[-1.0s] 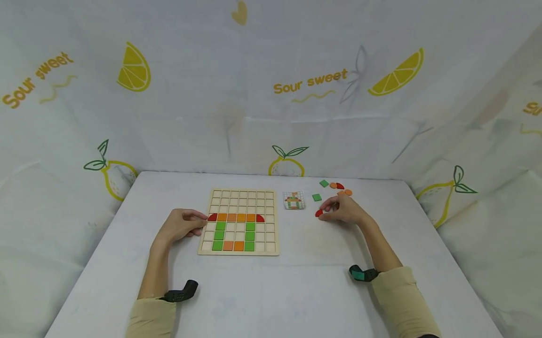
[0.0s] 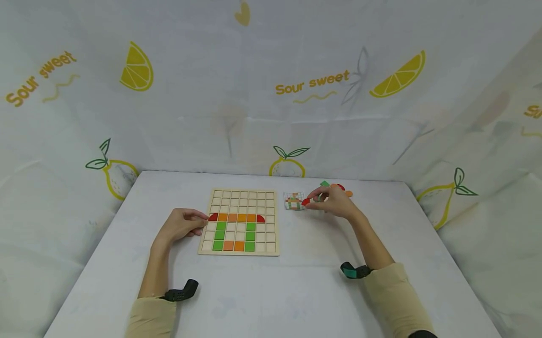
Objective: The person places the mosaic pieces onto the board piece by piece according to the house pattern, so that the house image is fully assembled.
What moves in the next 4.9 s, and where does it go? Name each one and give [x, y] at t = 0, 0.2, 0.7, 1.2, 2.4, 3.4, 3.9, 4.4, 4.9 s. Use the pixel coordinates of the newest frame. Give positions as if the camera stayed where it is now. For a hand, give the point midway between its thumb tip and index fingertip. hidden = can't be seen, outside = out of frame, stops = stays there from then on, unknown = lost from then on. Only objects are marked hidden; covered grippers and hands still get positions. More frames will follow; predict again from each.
red quarter-circle tile: [306, 202] [295, 199] [259, 199] [234, 205] [225, 208] stops
right hand: [314, 205] [303, 202] [268, 202] [242, 208] [230, 210] [247, 194] [289, 179] [320, 189] [325, 200]

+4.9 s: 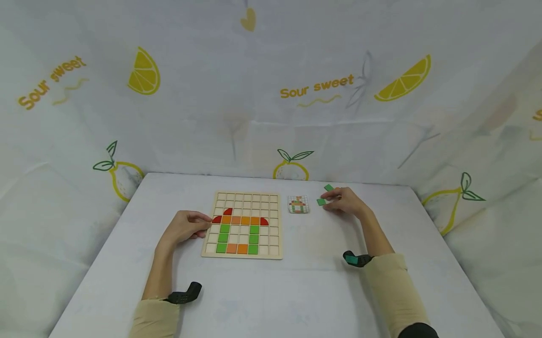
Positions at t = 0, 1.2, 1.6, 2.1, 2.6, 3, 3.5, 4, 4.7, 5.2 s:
green square tile: [322, 202] [320, 201] [310, 198] [286, 197] [256, 201] [241, 211] stops
right hand: [329, 203] [329, 204] [319, 201] [293, 200] [263, 205] [247, 213] [243, 214] [244, 212] [273, 192] [322, 183]

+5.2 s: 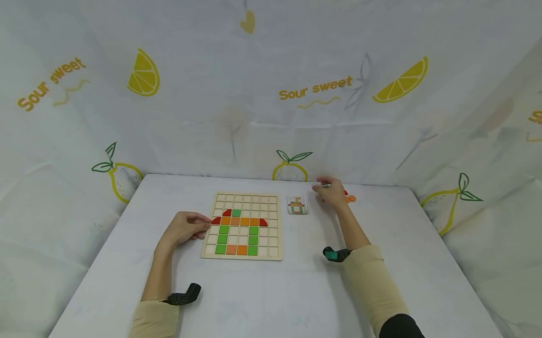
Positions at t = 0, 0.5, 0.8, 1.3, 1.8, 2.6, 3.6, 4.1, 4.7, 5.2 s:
green square tile: [327, 189] [327, 189] [326, 190] [325, 191] [310, 188] [265, 201] [246, 212] stops
right hand: [321, 184] [335, 189] [333, 191] [333, 192] [318, 190] [270, 204] [250, 215] [255, 209] [303, 186] [349, 191]

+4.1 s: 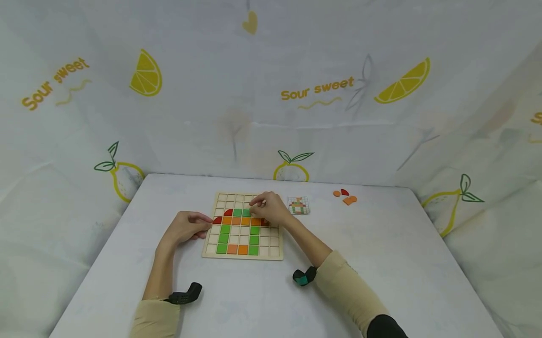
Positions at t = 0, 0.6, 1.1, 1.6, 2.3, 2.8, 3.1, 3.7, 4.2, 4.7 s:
red quarter-circle tile: [345, 192] [345, 192] [344, 192] [345, 192] [345, 192] [345, 190] [340, 188] [320, 186] [295, 192] [270, 202]
right hand: [256, 209] [304, 186] [350, 191] [351, 194] [351, 194] [350, 193] [346, 190] [325, 189] [299, 197] [273, 206]

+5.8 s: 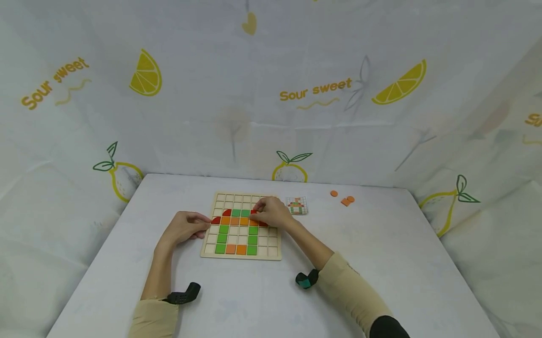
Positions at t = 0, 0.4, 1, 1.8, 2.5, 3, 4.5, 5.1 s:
orange square tile: [346, 202] [346, 202] [346, 202] [346, 202] [346, 203] [345, 203] [318, 196] [288, 196]
right hand: [258, 215] [260, 214] [282, 200] [345, 196] [352, 204] [353, 205] [325, 199] [295, 200]

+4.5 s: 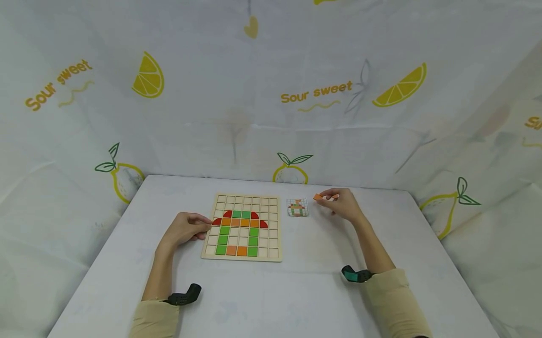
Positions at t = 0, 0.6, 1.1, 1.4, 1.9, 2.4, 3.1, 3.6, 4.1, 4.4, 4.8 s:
orange square tile: [318, 197] [289, 198] [264, 202] [252, 207] [247, 206] stops
right hand: [325, 200] [296, 201] [271, 205] [258, 210] [253, 209] [252, 208] [285, 191] [331, 191] [340, 197] stops

